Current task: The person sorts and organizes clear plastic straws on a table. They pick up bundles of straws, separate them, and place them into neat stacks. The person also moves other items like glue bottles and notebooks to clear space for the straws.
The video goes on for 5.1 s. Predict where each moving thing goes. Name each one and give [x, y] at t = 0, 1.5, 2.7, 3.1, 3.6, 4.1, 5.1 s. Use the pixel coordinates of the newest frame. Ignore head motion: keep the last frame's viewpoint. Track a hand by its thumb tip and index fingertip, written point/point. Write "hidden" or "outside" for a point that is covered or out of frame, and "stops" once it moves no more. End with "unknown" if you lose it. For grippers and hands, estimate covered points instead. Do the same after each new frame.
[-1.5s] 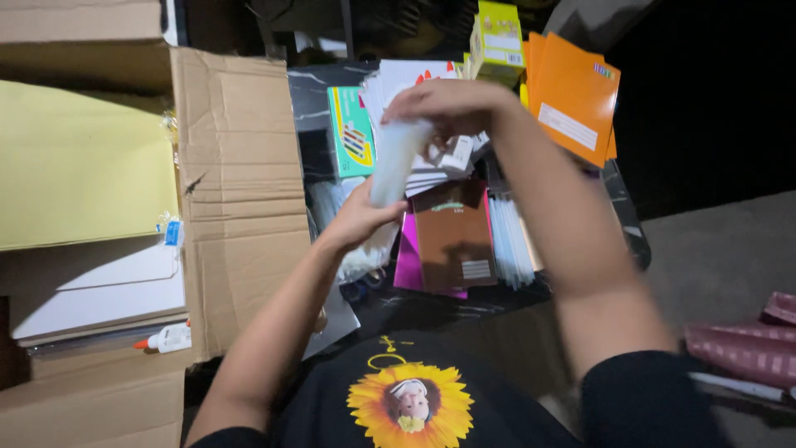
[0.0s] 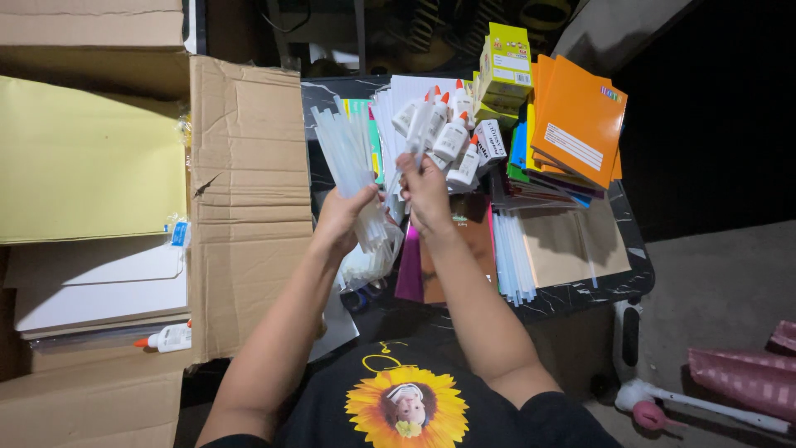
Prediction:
right hand: [401, 156]/[400, 164] [375, 160]/[378, 163] [395, 155]/[390, 160] [387, 161]/[386, 168] [402, 154]/[404, 160] [403, 152]/[398, 153] [427, 143]/[422, 157]

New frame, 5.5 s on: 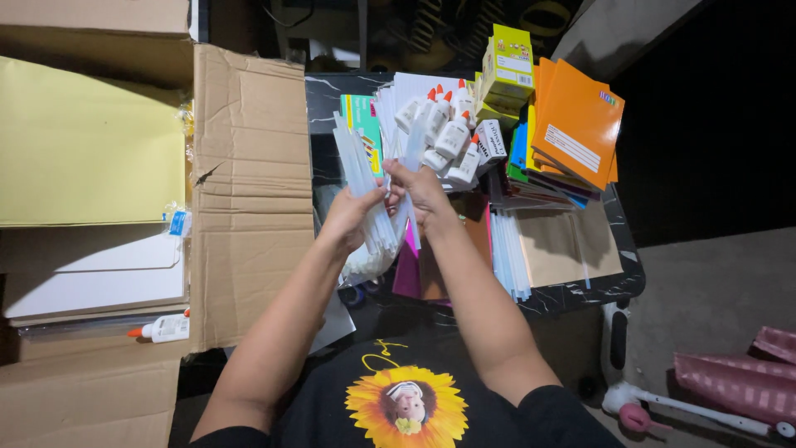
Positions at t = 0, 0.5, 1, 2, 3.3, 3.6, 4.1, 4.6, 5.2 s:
bundle of clear plastic straws: [362, 178] [351, 175] [364, 175] [361, 174] [403, 170] [416, 172] [405, 178] [412, 169] [400, 180]
left hand: [385, 190]/[391, 183] [372, 182]/[371, 173] [383, 183]/[386, 180] [381, 183]/[383, 176] [382, 186]/[385, 180] [372, 179]/[377, 182] [384, 189]/[387, 186] [373, 182]/[374, 177] [377, 179]/[381, 178]
right hand: [386, 161]/[386, 172] [432, 142]/[429, 150] [383, 159]/[380, 162] [392, 155]/[390, 156] [391, 159]/[388, 163] [410, 153]/[405, 155] [388, 161]/[385, 162] [401, 157]/[403, 159] [386, 165]/[380, 161]

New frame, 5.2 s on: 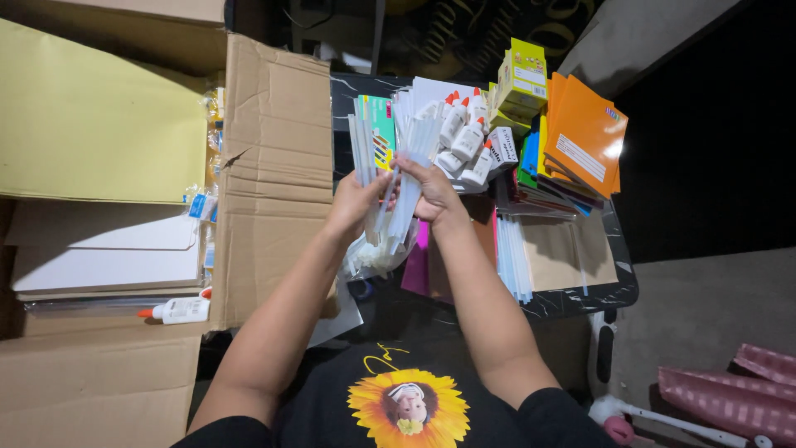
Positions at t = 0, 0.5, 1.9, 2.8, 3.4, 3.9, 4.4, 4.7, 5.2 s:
bundle of clear plastic straws: [410, 178] [427, 172] [412, 173] [413, 172] [406, 179] stops
left hand: [388, 175]/[391, 174] [372, 178]/[381, 174] [373, 178]/[380, 174] [368, 175]/[375, 171] [378, 179]/[378, 176] [367, 167]/[374, 174] [376, 173]/[383, 164] [380, 177]/[383, 172] [359, 166]/[364, 169]
right hand: [398, 162]/[391, 158] [418, 154]/[417, 156] [406, 158]/[407, 161] [404, 157]/[404, 160] [393, 167]/[384, 163] [394, 164]/[391, 165] [399, 165]/[402, 158] [397, 165]/[380, 158] [400, 163]/[399, 150]

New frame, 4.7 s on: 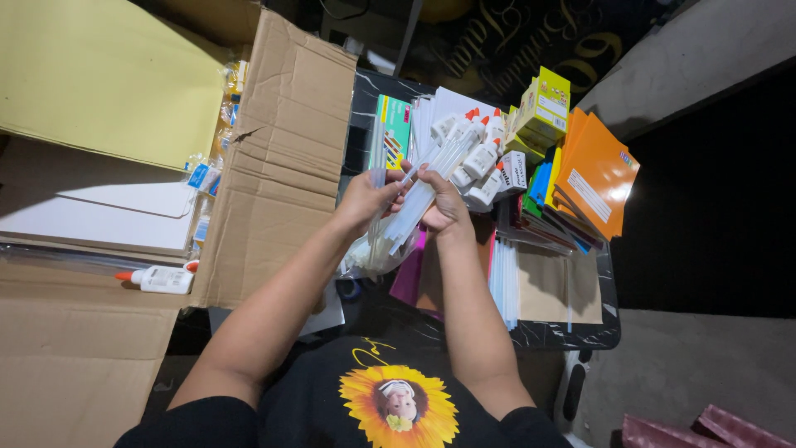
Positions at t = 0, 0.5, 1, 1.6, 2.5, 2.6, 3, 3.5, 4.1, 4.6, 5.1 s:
bundle of clear plastic straws: [425, 189] [427, 189] [417, 194] [403, 201] [418, 198] [418, 198] [415, 196] [415, 195] [417, 197] [415, 191] [476, 194]
left hand: [400, 183]/[403, 179] [381, 169]/[385, 172] [383, 159]/[393, 156] [395, 172]/[400, 174] [387, 169]/[388, 164] [387, 168]/[388, 165] [393, 172]/[393, 168] [400, 182]/[398, 177] [382, 166]/[397, 170] [402, 177]/[397, 149] [447, 242]/[440, 212]
right hand: [421, 174]/[405, 164] [424, 173]/[423, 160] [408, 183]/[409, 173] [392, 187]/[389, 174] [416, 179]/[417, 178] [416, 178]/[414, 176] [411, 176]/[412, 173] [409, 175]/[405, 170] [414, 176]/[409, 178] [408, 179]/[403, 167] [472, 182]/[468, 178]

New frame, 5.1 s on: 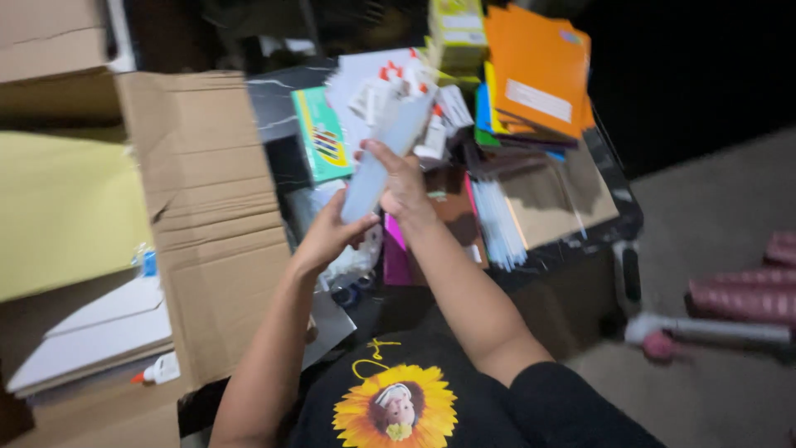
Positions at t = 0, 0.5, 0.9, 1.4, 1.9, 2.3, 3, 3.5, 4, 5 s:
bundle of clear plastic straws: [386, 156] [448, 178] [494, 204] [483, 197] [484, 194] [485, 187] [483, 190] [479, 185] hidden hidden
clear plastic bag with red label: [347, 253] [347, 253] [347, 253] [347, 253] [347, 253] [347, 253] [347, 253] [347, 253] [347, 253] [308, 214]
left hand: [377, 218]/[362, 189] [420, 240]/[410, 196] [412, 225]/[405, 202] [480, 224]/[472, 207] [497, 198]/[474, 190] [502, 199]/[483, 189] [502, 211]/[482, 199] [500, 210]/[477, 185] [412, 229]/[395, 203] [305, 225]/[301, 215]
right hand: [374, 146]/[372, 142] [432, 190]/[438, 191] [495, 207]/[508, 194] [485, 204]/[498, 190] [501, 181]/[492, 189] [476, 203]/[502, 177] [476, 207]/[499, 184] [474, 191]/[489, 172] [460, 185]/[459, 176] [311, 229]/[304, 233]

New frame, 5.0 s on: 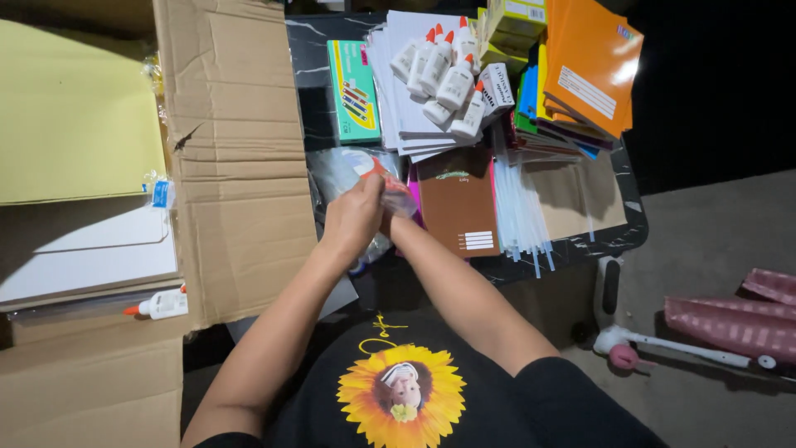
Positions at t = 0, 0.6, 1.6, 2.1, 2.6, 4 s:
bundle of clear plastic straws: hidden [400, 230] [368, 139] [365, 150] [356, 148] [356, 148]
clear plastic bag with red label: [367, 187] [368, 204] [366, 243] stops
left hand: [375, 199]/[374, 188] [360, 173]/[360, 166] [390, 152]/[395, 135] [391, 165]/[391, 157] [385, 166]/[386, 161] [378, 158]/[386, 155]
right hand: [351, 199]/[343, 202] [395, 252]/[394, 240] [379, 157]/[400, 118] [390, 134]/[385, 153] [428, 111]/[409, 114] [410, 112]/[399, 125]

